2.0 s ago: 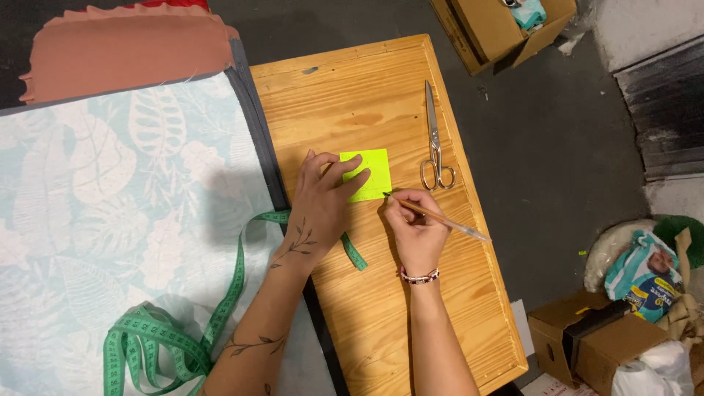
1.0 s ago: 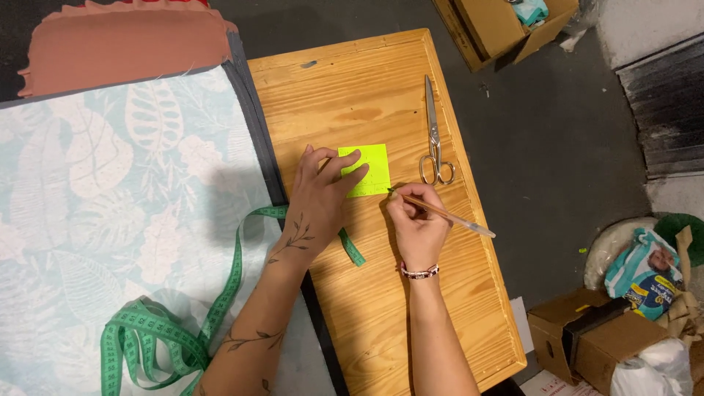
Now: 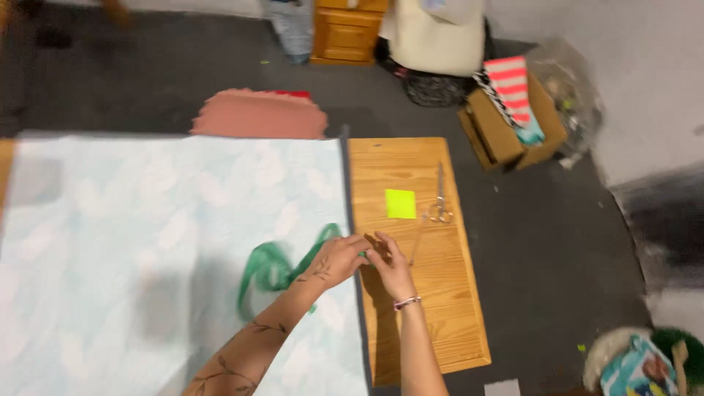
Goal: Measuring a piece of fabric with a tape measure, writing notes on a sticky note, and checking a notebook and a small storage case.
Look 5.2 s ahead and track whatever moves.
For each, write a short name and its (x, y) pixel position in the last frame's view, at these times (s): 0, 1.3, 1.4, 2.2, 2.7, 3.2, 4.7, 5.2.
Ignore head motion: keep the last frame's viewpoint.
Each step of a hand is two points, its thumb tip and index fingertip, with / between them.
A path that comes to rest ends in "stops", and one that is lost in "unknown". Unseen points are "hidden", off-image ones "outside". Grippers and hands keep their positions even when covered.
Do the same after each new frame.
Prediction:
green tape measure: (280, 271) (172, 361) (171, 360) (178, 349) (171, 350) (188, 344) (325, 221) (333, 223)
left hand: (369, 260)/(368, 254) outside outside outside outside outside (325, 142)/(327, 138) (333, 127)/(332, 131)
right hand: (366, 253)/(376, 234) (368, 327)/(376, 323) (371, 327)/(380, 322) (377, 328)/(386, 326) (373, 331)/(378, 333) (380, 322)/(387, 322) (363, 382)/(364, 376) unknown

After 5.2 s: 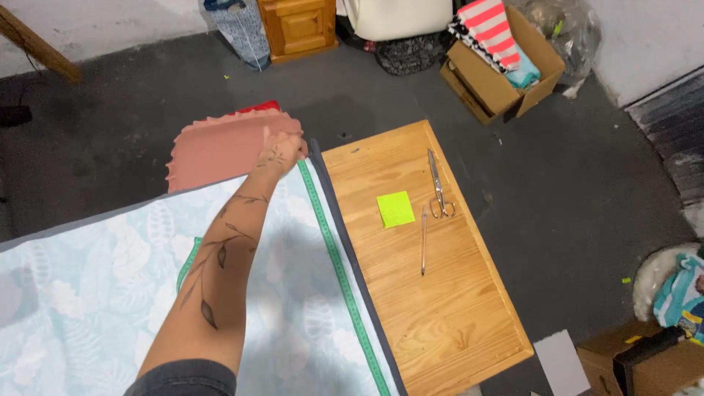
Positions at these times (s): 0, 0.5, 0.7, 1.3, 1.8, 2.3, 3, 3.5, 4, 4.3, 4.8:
green tape measure: (333, 253) (336, 254) (339, 255) (346, 289) outside (425, 343) (459, 291) stops
leaf-print fabric with gray backing: (181, 303) (181, 303) (181, 303) (181, 303) (181, 303) (181, 303) (183, 385) (185, 393) (212, 373) (208, 383) (244, 363)
left hand: (303, 156)/(303, 161) (304, 156)/(302, 158) (304, 159)/(300, 161) (304, 264)/(312, 256) outside outside/(255, 376) outside outside outside outside (169, 387)/(147, 390)

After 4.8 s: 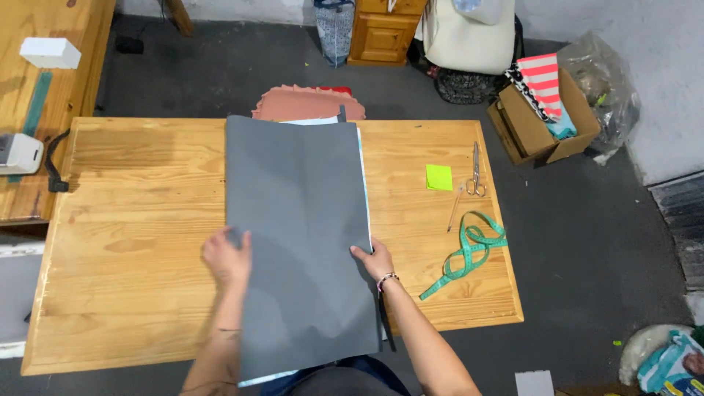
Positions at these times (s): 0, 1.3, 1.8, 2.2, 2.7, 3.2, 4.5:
leaf-print fabric with gray backing: (304, 242) outside outside outside (690, 35) outside outside
left hand: (253, 234)/(236, 232) outside outside (699, 128)/(669, 119) (622, 29)/(605, 21) outside outside
right hand: (349, 248)/(356, 246) outside unknown

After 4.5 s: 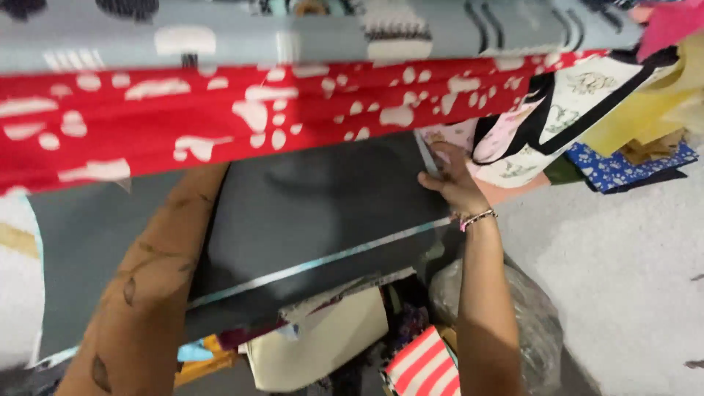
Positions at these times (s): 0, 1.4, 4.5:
left hand: (260, 90)/(252, 72) outside outside
right hand: (416, 172)/(431, 140) outside unknown

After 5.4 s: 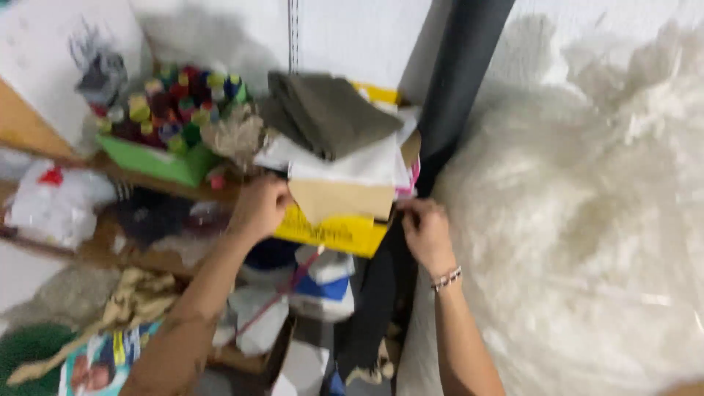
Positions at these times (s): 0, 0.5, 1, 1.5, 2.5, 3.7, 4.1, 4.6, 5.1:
white spiral notebook: hidden (361, 173) (361, 173) (361, 173) (350, 155) (351, 163) (348, 171) (365, 224) outside
stack of brown paper patterns and olive cloth: (341, 181) (348, 152) (332, 156) (341, 144) (347, 88) (338, 72) (334, 71) (329, 77) (291, 200)
left hand: (292, 198)/(286, 202) (346, 203)/(347, 135) (317, 151)/(309, 153) (352, 173)/(359, 177) (359, 134)/(364, 126) (342, 131)/(367, 122) (355, 128)/(372, 96) (344, 135)/(357, 130) (301, 354)/(364, 373)
right hand: (405, 213)/(397, 207) (386, 177)/(390, 157) (375, 184)/(381, 172) (381, 169)/(373, 157) (382, 188)/(371, 171) (395, 222)/(383, 210) (404, 187)/(402, 193) (408, 273)/(421, 248) outside

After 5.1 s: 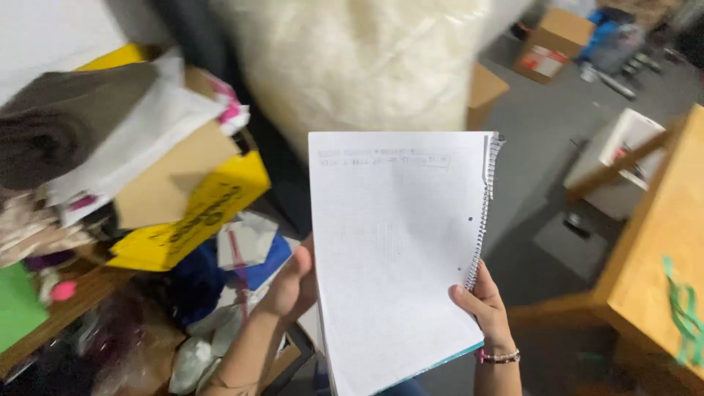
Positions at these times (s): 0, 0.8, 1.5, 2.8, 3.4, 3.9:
white spiral notebook: (398, 253) outside outside outside outside outside
left hand: (301, 252)/(348, 222) outside outside outside outside outside
right hand: (454, 288)/(455, 251) outside outside outside outside outside

